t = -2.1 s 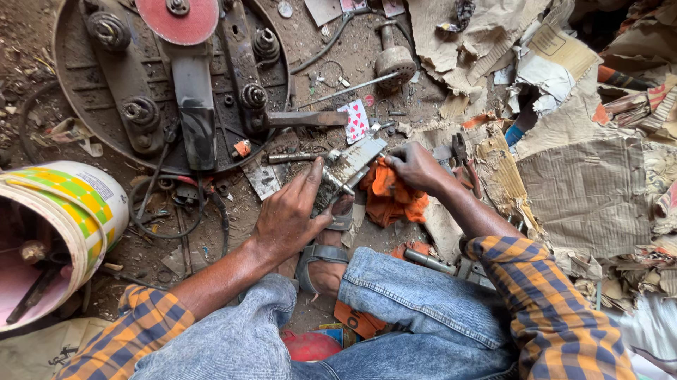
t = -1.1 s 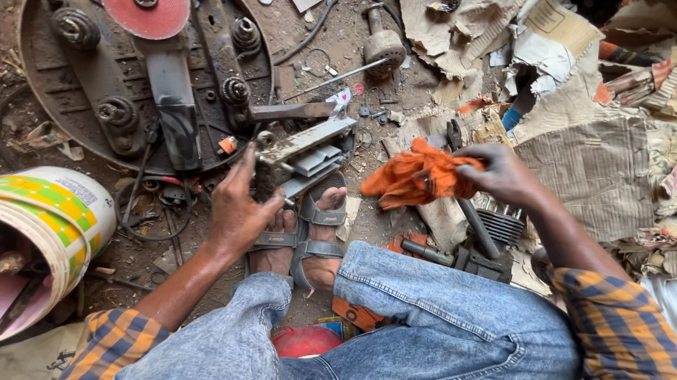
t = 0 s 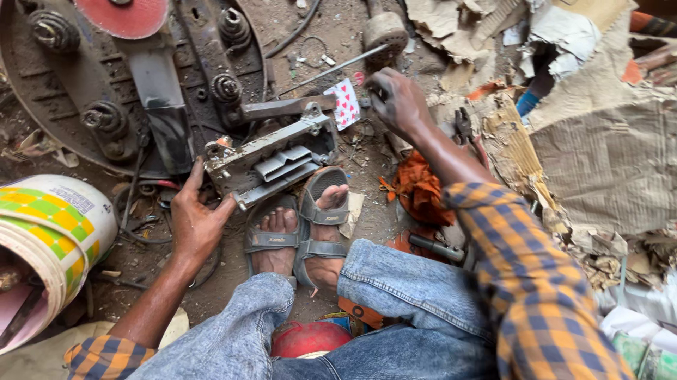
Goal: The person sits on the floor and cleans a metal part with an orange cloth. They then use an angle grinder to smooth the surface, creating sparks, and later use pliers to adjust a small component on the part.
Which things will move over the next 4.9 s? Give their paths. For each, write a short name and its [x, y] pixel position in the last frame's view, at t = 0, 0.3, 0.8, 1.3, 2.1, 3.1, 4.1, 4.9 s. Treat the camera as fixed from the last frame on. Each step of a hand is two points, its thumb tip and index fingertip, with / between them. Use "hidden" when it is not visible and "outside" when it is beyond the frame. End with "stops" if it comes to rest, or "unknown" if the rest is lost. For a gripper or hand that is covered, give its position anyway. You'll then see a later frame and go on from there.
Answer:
grey metal housing part: [273, 160] [275, 162] [285, 160] [274, 163] [274, 163] [274, 163] [278, 146] [280, 142]
left hand: [233, 194]/[200, 156] [229, 195]/[198, 161] [257, 202]/[246, 165] [299, 228]/[293, 210] outside [106, 208]/[74, 171] [229, 185]/[212, 164] [228, 179]/[224, 163]
right hand: [371, 93]/[369, 88] [357, 91]/[359, 85] [354, 126]/[353, 113] [313, 212]/[309, 191] [401, 181]/[398, 164] [494, 203]/[490, 183] [462, 205]/[457, 181] [461, 199]/[456, 175]

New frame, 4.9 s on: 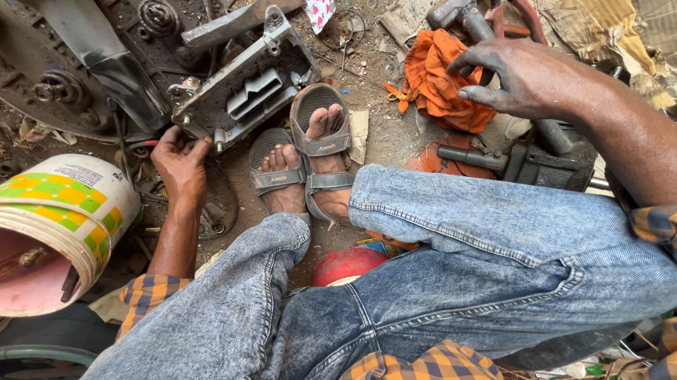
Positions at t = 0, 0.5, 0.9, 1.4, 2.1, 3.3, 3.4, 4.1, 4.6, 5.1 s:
grey metal housing part: [245, 84] [242, 87] [242, 91] [249, 97] [280, 70] [319, 68] [319, 68] [319, 68] [319, 68] [303, 56]
orange cloth: [444, 80] [444, 80] [444, 80] [444, 80] [431, 91] outside outside outside [442, 14] outside
left hand: [206, 139]/[197, 124] [207, 143]/[189, 117] [206, 143]/[180, 116] [209, 149]/[174, 121] [245, 112]/[230, 94] unknown
right hand: [464, 98]/[457, 66] [462, 95]/[455, 66] [461, 99]/[454, 70] [462, 105]/[457, 75] [450, 114]/[422, 82] unknown

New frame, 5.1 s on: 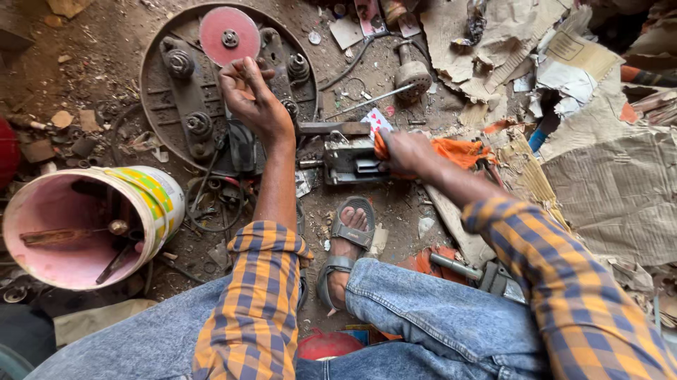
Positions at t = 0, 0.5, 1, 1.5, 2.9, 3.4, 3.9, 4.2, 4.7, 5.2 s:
grey metal housing part: [360, 160] [360, 191] [364, 197] [365, 194] [372, 168] stops
orange cloth: [450, 152] [445, 181] [447, 182] [445, 177] [432, 161] [442, 160] [435, 161] [454, 157] [440, 159] [450, 158]
left hand: [244, 65]/[252, 68] [251, 66]/[255, 65] [228, 95]/[228, 88] [230, 94]/[231, 87] [258, 100]/[256, 94] [258, 102]/[252, 93] [255, 106]/[250, 96] [257, 104]/[252, 96] [263, 105]/[257, 98] [271, 105]/[265, 99]
right hand: [380, 163]/[388, 143] [392, 184]/[395, 179] [399, 180]/[402, 181] [398, 177]/[395, 170] [354, 157]/[341, 144] [377, 153]/[372, 150] [354, 151]/[340, 141] [394, 162]/[385, 150] [373, 160]/[360, 147] [383, 156]/[379, 151]

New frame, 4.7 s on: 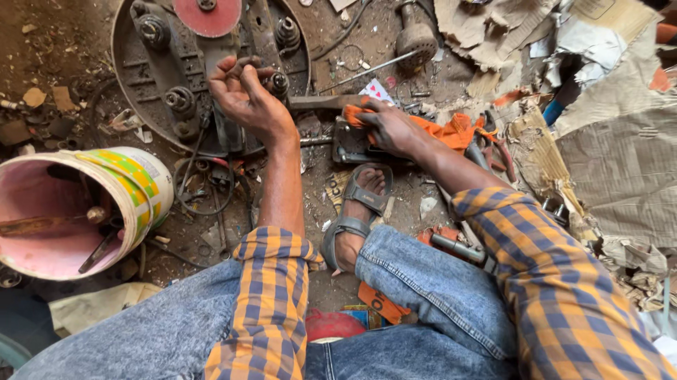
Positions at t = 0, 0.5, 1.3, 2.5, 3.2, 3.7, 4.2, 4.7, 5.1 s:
grey metal housing part: [362, 144] [362, 144] [362, 144] [362, 144] [403, 147] [415, 118] [398, 86] [381, 99] [369, 99]
orange cloth: [442, 130] [454, 128] [460, 127] [496, 141] [516, 138] [522, 132] [434, 107] [435, 123] [455, 136]
left hand: [244, 69]/[236, 61] [253, 70]/[245, 62] [252, 67]/[243, 59] [367, 103]/[359, 86] [401, 137]/[411, 121] [400, 113]/[387, 93] [375, 81]/[358, 79] [365, 89]/[356, 107] [348, 99]/[346, 109]
right hand: [370, 130]/[356, 116] [382, 126]/[377, 119] [382, 110]/[385, 118] [527, 118]/[521, 116] [562, 108]/[550, 98] [569, 102]/[556, 90] [436, 126]/[432, 100] [426, 159]/[419, 138] [473, 128]/[472, 128]

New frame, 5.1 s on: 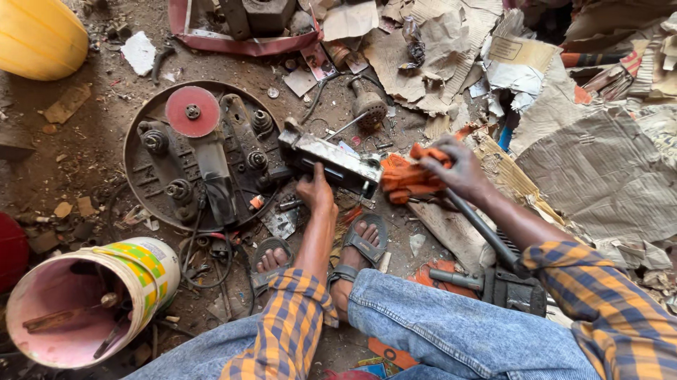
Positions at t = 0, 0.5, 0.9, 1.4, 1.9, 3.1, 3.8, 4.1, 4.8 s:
grey metal housing part: [330, 160] [342, 166] [348, 167] [345, 162] [351, 157] [368, 171] [353, 175] [357, 176] [364, 182]
orange cloth: [413, 174] [386, 157] [408, 175] [431, 172] [425, 167] [436, 166] [463, 196] [452, 208] [447, 222]
left hand: [319, 164]/[321, 173] [341, 173]/[332, 173] [341, 169]/[330, 171] [337, 167]/[317, 177] [345, 169]/[306, 158] [364, 184]/[359, 156] [342, 189]/[335, 164] [332, 186]/[335, 166] [333, 195]/[336, 178]
right hand: [424, 164]/[425, 164] [388, 179]/[377, 161] [420, 187]/[414, 182] [459, 132]/[464, 142] [442, 146]/[454, 145] [457, 139]/[468, 141] [506, 189]/[510, 191] [486, 211]/[489, 210] [470, 221]/[472, 221]

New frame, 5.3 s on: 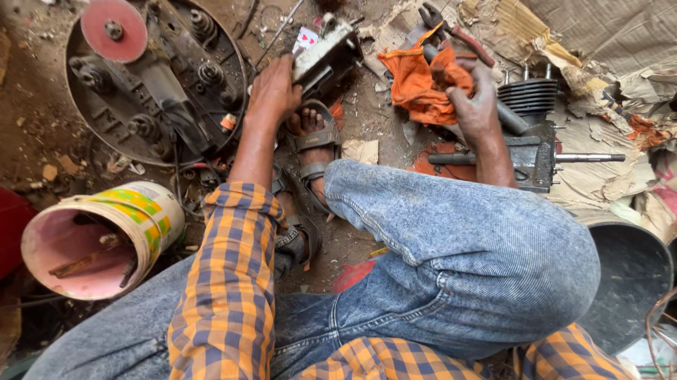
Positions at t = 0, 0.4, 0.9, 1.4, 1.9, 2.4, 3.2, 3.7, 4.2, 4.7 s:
grey metal housing part: [320, 61] [317, 68] [315, 60] [322, 68] [319, 67] [285, 84] stops
orange cloth: [425, 84] [434, 85] [433, 92] [430, 90] [428, 89] [426, 89] [439, 51] [502, 25] [530, 21] [522, 29]
angle grinder with red disc: [154, 80] [154, 80] [154, 80] [154, 80] [154, 80] [154, 80] [154, 80] [154, 80] [157, 86] outside
left hand: [297, 92]/[290, 66] [299, 98]/[286, 67] [299, 94]/[286, 68] [298, 89]/[305, 62] [319, 87]/[306, 51] [419, 69]/[447, 86] [384, 65]/[425, 61] [162, 48]/[157, 41] [197, 103]/[152, 105] [234, 54]/[179, 22]
right hand: [452, 88]/[455, 65] [474, 78]/[477, 61] [468, 94]/[467, 78] [461, 95]/[462, 80] [461, 90]/[460, 76] [413, 104]/[427, 78] [470, 38]/[465, 12] outside [504, 30]/[535, 4] [399, 58]/[385, 26]

